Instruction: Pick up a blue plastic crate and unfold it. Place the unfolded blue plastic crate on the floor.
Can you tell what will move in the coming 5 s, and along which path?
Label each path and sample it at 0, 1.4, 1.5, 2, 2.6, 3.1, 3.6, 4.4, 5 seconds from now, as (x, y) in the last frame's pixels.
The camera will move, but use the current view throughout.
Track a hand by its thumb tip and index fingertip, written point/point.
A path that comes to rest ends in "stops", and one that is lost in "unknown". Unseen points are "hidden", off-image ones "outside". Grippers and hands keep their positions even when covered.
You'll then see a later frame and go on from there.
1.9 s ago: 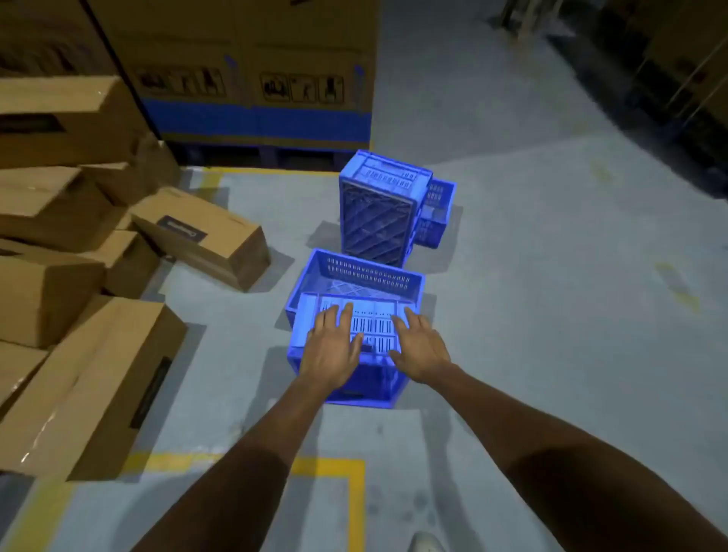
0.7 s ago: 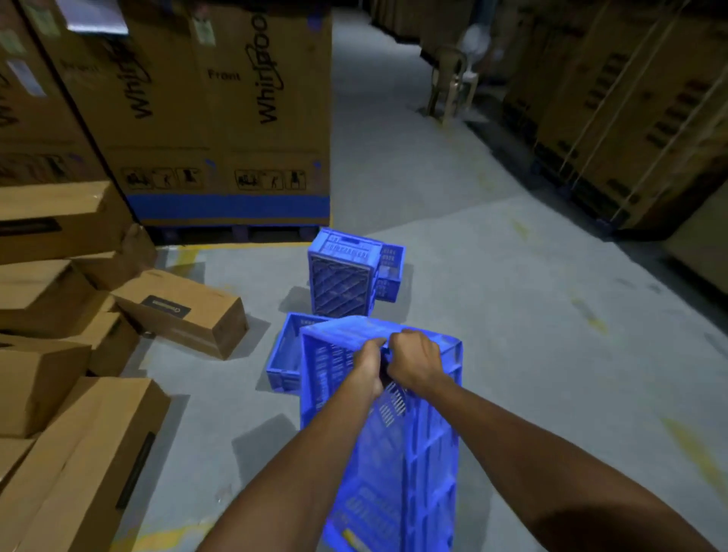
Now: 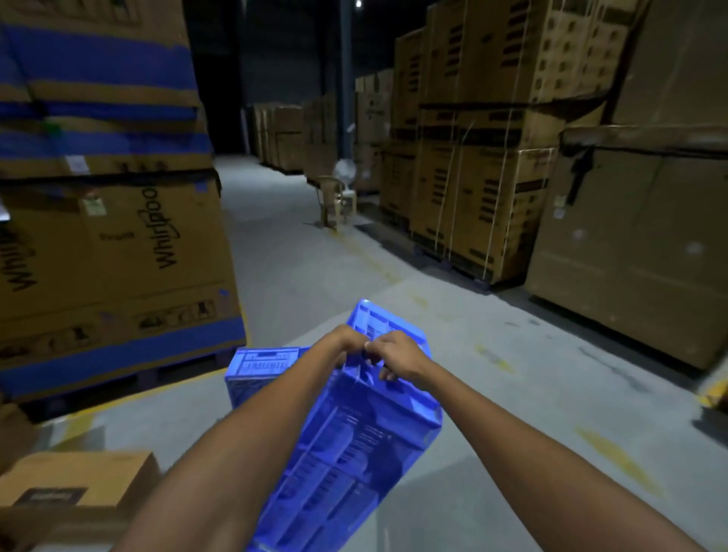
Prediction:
blue plastic crate: (347, 438) (508, 259) (514, 251) (569, 241) (574, 221) (580, 203) (615, 202) (583, 307) (573, 334)
left hand: (374, 358)/(370, 359) (498, 199)/(495, 215) (498, 191)/(493, 203) (558, 199)/(544, 209) (586, 184)/(569, 194) (574, 200)/(568, 193) (592, 209)/(592, 208) (566, 311)/(566, 309) (556, 336)/(557, 335)
right hand: (370, 350)/(371, 363) (542, 207)/(539, 223) (559, 219)/(558, 236) (572, 199)/(575, 211) (601, 218)/(614, 220) (598, 209)/(607, 205) (621, 217)/(625, 216) (590, 321)/(591, 320) (579, 347)/(579, 346)

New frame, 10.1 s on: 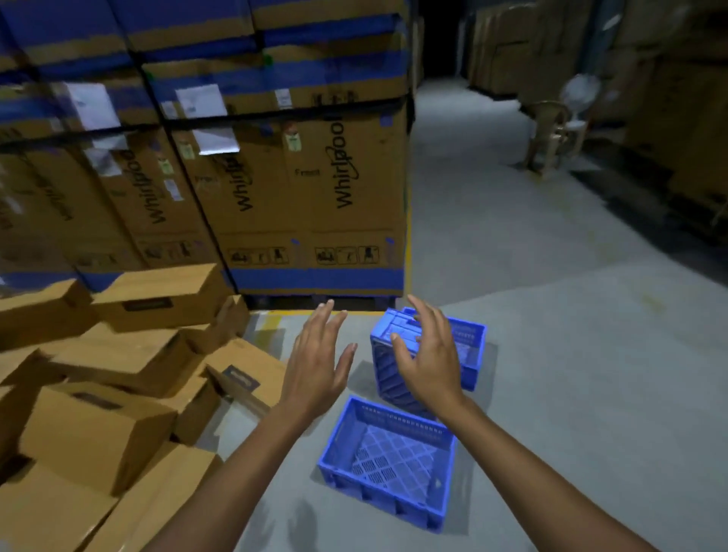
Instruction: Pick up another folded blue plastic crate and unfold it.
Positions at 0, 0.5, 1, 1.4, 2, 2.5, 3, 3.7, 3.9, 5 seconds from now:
blue plastic crate: (390, 461) (390, 461) (390, 461) (388, 454) (390, 470) (388, 456) (435, 412) (694, 265) outside outside
left hand: (353, 343)/(344, 314) (358, 365)/(359, 343) (392, 462)/(389, 441) (398, 499)/(397, 476) (384, 486)/(390, 482) (384, 477)/(385, 449) (400, 414)/(388, 380) (701, 302)/(695, 292) outside outside
right hand: (397, 334)/(411, 298) (393, 376)/(402, 340) (413, 472)/(418, 447) (400, 507)/(409, 486) (415, 499)/(414, 487) (419, 472)/(418, 433) (467, 414)/(471, 372) outside outside outside

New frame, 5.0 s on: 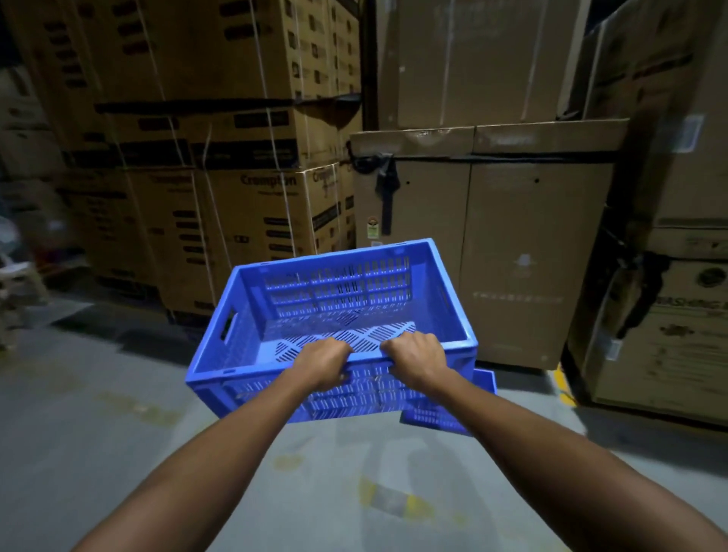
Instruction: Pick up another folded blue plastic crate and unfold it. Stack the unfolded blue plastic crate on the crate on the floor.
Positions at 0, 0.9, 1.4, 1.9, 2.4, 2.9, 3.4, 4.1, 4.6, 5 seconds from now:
blue plastic crate: (336, 330) (362, 276) (380, 323) (389, 357) (400, 364) (429, 368) (448, 371) (453, 372) stops
left hand: (347, 372)/(340, 366) (365, 291)/(364, 288) (382, 339)/(382, 336) (393, 371)/(393, 369) (404, 375)/(404, 373) (431, 378)/(432, 376) (449, 380)/(451, 379) (454, 380)/(457, 380) (467, 385)/(467, 368) (455, 364)/(455, 349)
right hand: (394, 359)/(390, 355) (387, 291)/(391, 287) (403, 339)/(403, 338) (412, 374)/(412, 373) (423, 376)/(424, 374) (450, 382)/(453, 378) (470, 386)/(474, 381) (476, 387)/(479, 382) (471, 386)/(477, 374) (455, 371)/(462, 353)

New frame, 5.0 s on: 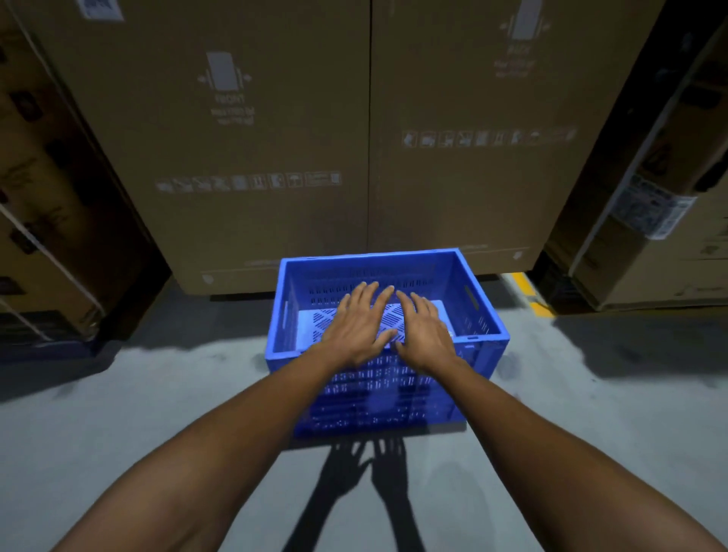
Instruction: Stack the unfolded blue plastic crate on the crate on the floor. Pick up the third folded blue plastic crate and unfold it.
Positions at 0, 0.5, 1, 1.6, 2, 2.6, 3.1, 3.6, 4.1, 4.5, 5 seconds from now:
left hand: (395, 327)/(387, 284) outside unknown
right hand: (395, 341)/(404, 289) outside unknown

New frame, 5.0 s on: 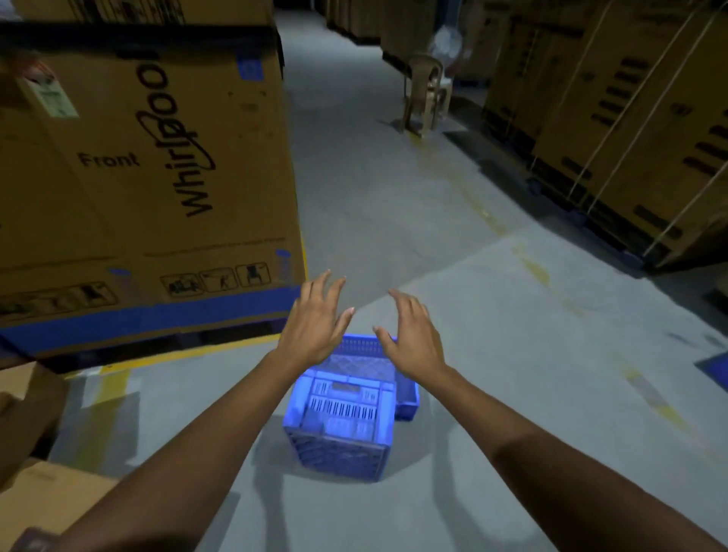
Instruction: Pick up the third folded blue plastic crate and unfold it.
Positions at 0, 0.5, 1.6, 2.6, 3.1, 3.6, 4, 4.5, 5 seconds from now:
blue plastic crate: (339, 423) (339, 423) (374, 461) (560, 485) outside outside outside outside outside
left hand: (352, 307)/(341, 279) (355, 383)/(348, 359) (378, 427)/(383, 398) (693, 471)/(623, 415) outside outside outside outside outside
right hand: (377, 327)/(393, 292) (384, 390)/(395, 362) (390, 432)/(410, 435) (695, 464)/outside outside outside outside outside outside

